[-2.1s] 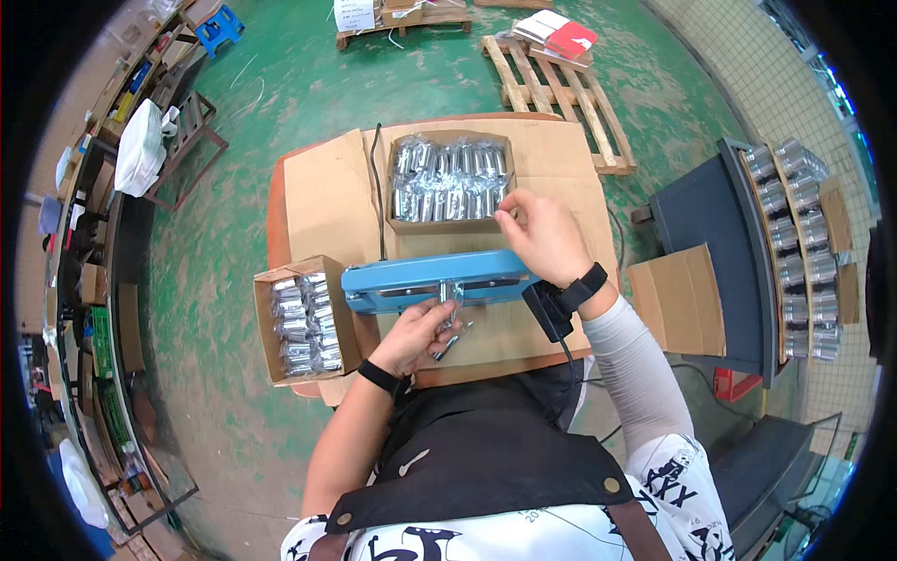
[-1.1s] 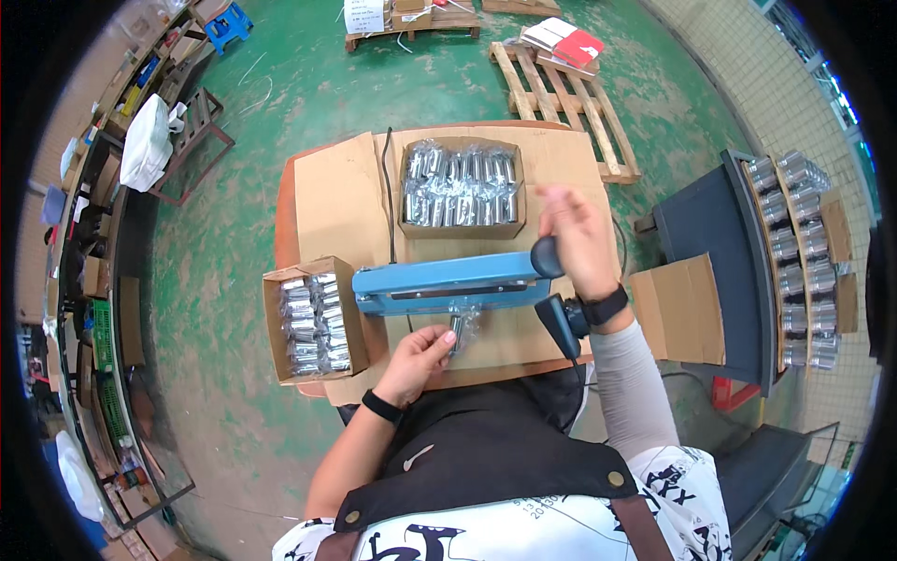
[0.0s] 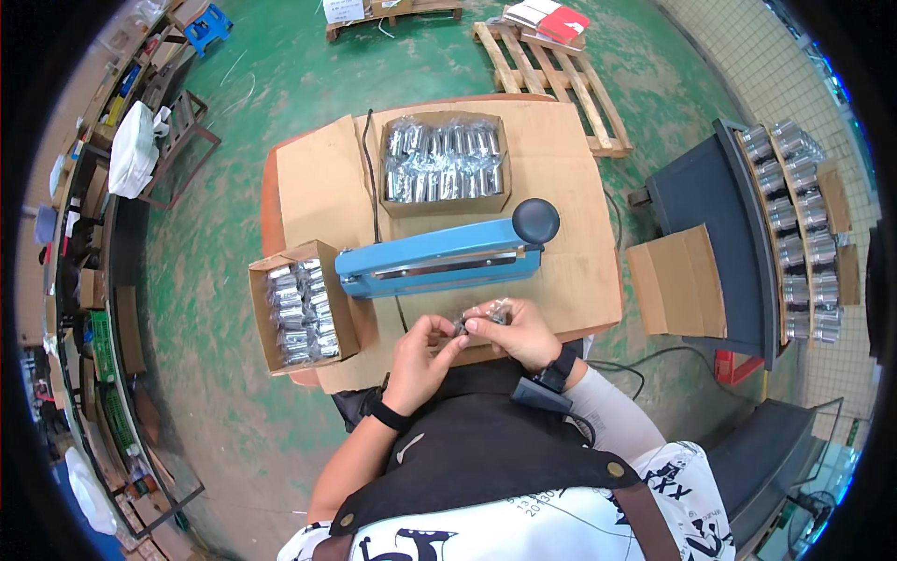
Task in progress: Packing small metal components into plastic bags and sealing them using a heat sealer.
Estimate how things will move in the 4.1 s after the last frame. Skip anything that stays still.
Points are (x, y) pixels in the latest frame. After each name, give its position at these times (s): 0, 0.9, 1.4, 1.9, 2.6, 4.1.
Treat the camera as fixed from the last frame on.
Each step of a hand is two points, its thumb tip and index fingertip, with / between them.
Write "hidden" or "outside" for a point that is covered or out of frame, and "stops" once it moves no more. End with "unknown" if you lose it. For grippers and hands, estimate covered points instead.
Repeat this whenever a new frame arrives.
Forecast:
metal cylinder in clear bag: (492, 314) (497, 152) (509, 202) (588, 168) (329, 328) hidden
metal cylinder in clear bag: (457, 327) (441, 282) (439, 286) (433, 291) (347, 327) hidden
left hand: (459, 339)/(449, 329) (436, 272)/(445, 281) (439, 287)/(448, 297) (441, 305)/(446, 307) (404, 395)/(401, 378) (388, 380)/(395, 383)
right hand: (470, 327)/(467, 316) (494, 157)/(499, 142) (496, 200)/(502, 192) (556, 171)/(562, 156) (337, 353)/(333, 325) (333, 316)/(332, 303)

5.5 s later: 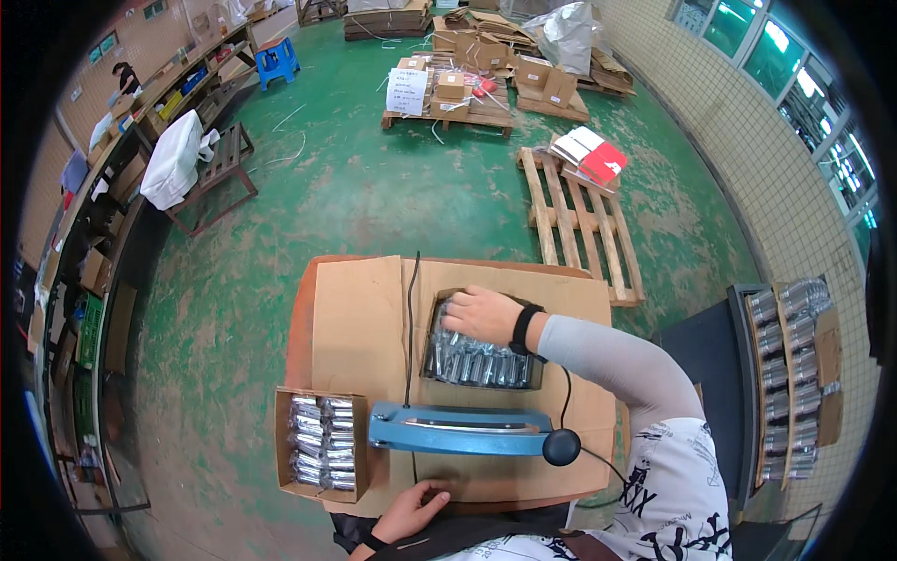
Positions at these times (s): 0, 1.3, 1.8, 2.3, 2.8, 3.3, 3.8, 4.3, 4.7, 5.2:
metal cylinder in clear bag: hidden (469, 519) (478, 513) (472, 507) (462, 538) (482, 489) (477, 490) (471, 505) (476, 507) (464, 504)
metal cylinder in clear bag: hidden hidden (437, 517) (429, 520) (432, 514) (411, 487) (444, 503) (453, 511) (454, 503) (440, 495)
metal cylinder in clear bag: hidden hidden (458, 506) (452, 508) (477, 496) (499, 486) (491, 505) (480, 511) (476, 512) (476, 483)
left hand: (447, 495)/(446, 486) (481, 523)/(497, 512) (465, 533)/(466, 513) (464, 533)/(459, 514) (453, 510)/(466, 511) (429, 489)/(432, 483) (443, 491)/(464, 492) (452, 507)/(464, 500) (471, 515)/(475, 494) (462, 506)/(467, 495)
right hand: (463, 326)/(460, 323) (478, 527)/(466, 510) (502, 480)/(495, 474) (488, 502)/(478, 498) (476, 533)/(469, 526) (490, 470)/(484, 469) (498, 492)/(492, 491) (489, 493)/(476, 488) (482, 487)/(476, 481) (515, 460)/(511, 466)

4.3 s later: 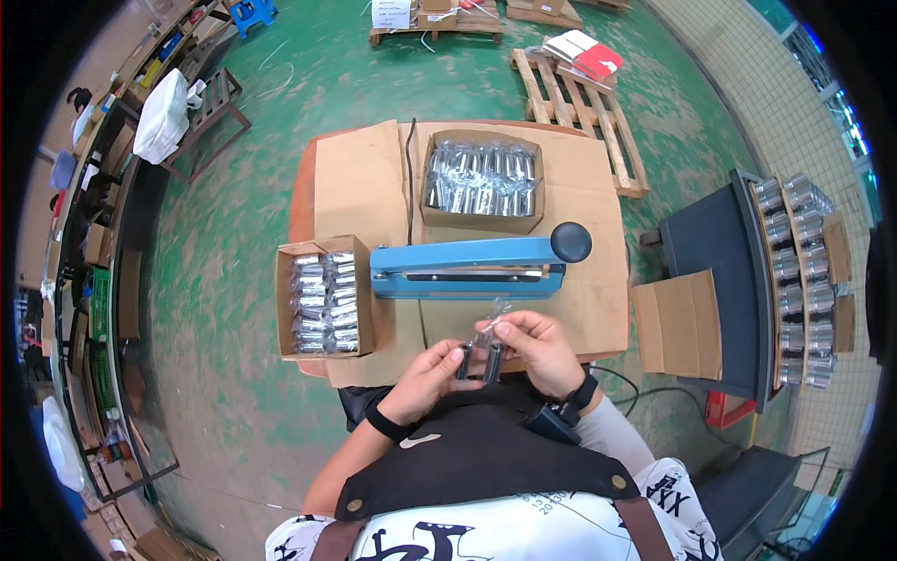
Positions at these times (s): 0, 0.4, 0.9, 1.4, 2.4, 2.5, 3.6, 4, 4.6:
metal cylinder in clear bag: (482, 344) (488, 351) (475, 351) (474, 300) (463, 293) (461, 298) hidden hidden hidden
metal cylinder in clear bag: (464, 360) (464, 350) (449, 342) (437, 304) (433, 315) (427, 321) (460, 292) (460, 293) (449, 305)
metal cylinder in clear bag: (493, 363) (490, 368) (487, 333) stops
left hand: (462, 353)/(475, 349) (483, 361)/(486, 340) (473, 352)/(479, 342) (469, 300)/(453, 309) (472, 307)/(445, 307) (467, 314)/(439, 312) (456, 293)/(471, 296) (457, 300)/(467, 311) (451, 318)/(453, 323)
right hand: (500, 326)/(486, 324) (493, 321)/(485, 317) (525, 286)/(522, 298) (532, 200)/(541, 189) (535, 226)/(535, 219) (536, 221)/(538, 215) (529, 212)/(535, 208) (536, 222)/(537, 221) (534, 212)/(541, 212)

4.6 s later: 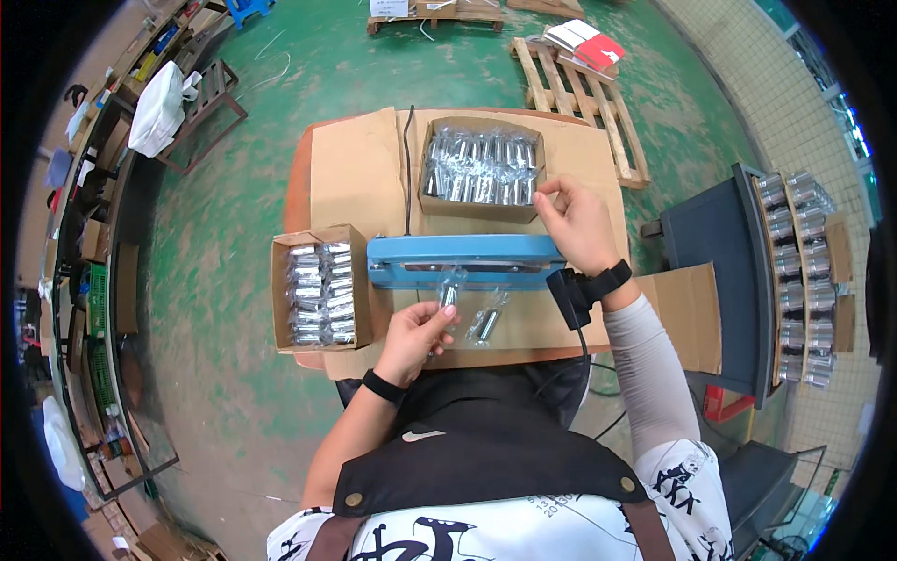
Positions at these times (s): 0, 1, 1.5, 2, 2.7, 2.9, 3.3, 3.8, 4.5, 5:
metal cylinder in clear bag: hidden (408, 330) hidden hidden (418, 327) (404, 328) (427, 325) (325, 286) (344, 258) (335, 253)
metal cylinder in clear bag: (448, 296) (430, 324) hidden hidden (427, 329) (411, 330) (432, 325) (347, 280) (362, 252) (354, 247)
metal cylinder in clear bag: (486, 325) (492, 332) (463, 273) (463, 283) (436, 337) (421, 335) (434, 329) (334, 288) (348, 260) (339, 253)
left hand: (451, 309)/(452, 314) (492, 336)/(479, 325) (464, 284)/(459, 288) (458, 283)/(465, 293) (425, 337)/(409, 326) (422, 340)/(392, 313) (434, 351)/(418, 316) (351, 367)/(304, 336) (357, 350)/(336, 327) (359, 349)/(338, 326)
right hand: (537, 201)/(543, 202) (535, 200)/(541, 198) (532, 204)/(538, 205) (537, 213)/(539, 215) (549, 314)/(542, 321) (447, 336)/(440, 340) (422, 341)/(423, 331) (347, 306)/(343, 283) (365, 258)/(357, 242) (356, 247)/(353, 243)

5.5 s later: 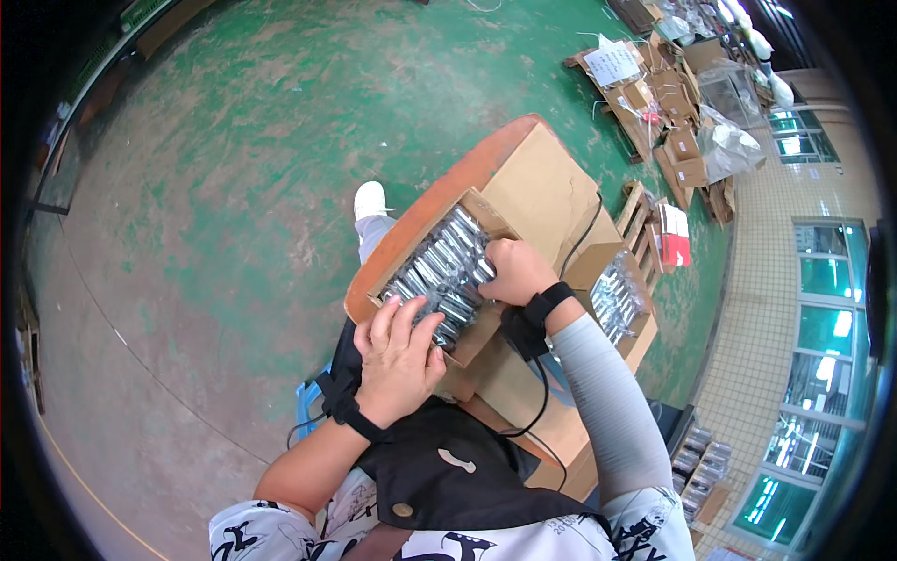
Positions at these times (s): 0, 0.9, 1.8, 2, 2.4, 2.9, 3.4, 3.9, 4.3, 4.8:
left hand: (434, 353)/(439, 320) (486, 368)/(471, 301) (425, 378)/(424, 333) (422, 375)/(431, 328) (420, 359)/(452, 310) (469, 325)/(471, 290) (469, 300)/(479, 289) (424, 319)/(462, 289) (435, 322)/(468, 291) (436, 321)/(468, 290)
right hand: (489, 283)/(496, 269) (483, 275)/(479, 271) (464, 370)/(441, 350) (454, 367)/(435, 341) (463, 373)/(460, 321) (476, 348)/(483, 316) (676, 377)/(679, 367) (590, 293)/(583, 283) (586, 308)/(588, 292) (595, 303)/(595, 293)

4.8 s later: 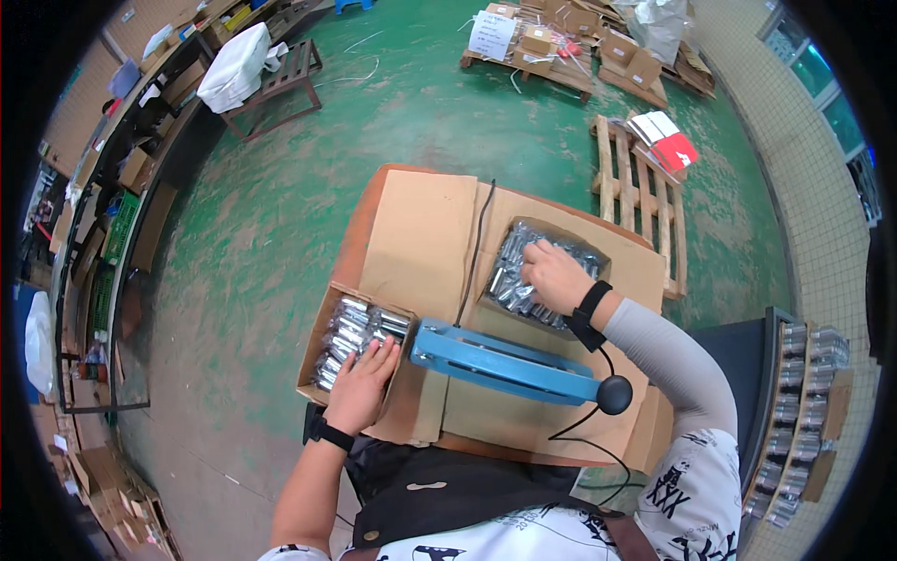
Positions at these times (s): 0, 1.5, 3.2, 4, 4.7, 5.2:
blue heat sealer arm with black knob: (517, 366) (517, 366) (513, 360) (509, 358) (518, 346) (518, 346)
metal cylinder in clear bag: hidden (460, 431) (499, 382) (494, 382) (468, 416) (453, 424)
metal cylinder in clear bag: hidden (499, 403) (512, 403) (512, 403) (503, 400) (486, 434)
left hand: (380, 384)/(396, 348) (462, 430)/(465, 428) (496, 380)/(505, 389) (492, 388)/(493, 395) (473, 422)/(475, 414) (481, 431)/(480, 428)
right hand: (540, 289)/(531, 280) (511, 421)/(508, 402) (598, 334)/(599, 322) (594, 338)/(595, 330) (508, 412)/(510, 401) (498, 434)/(495, 424)

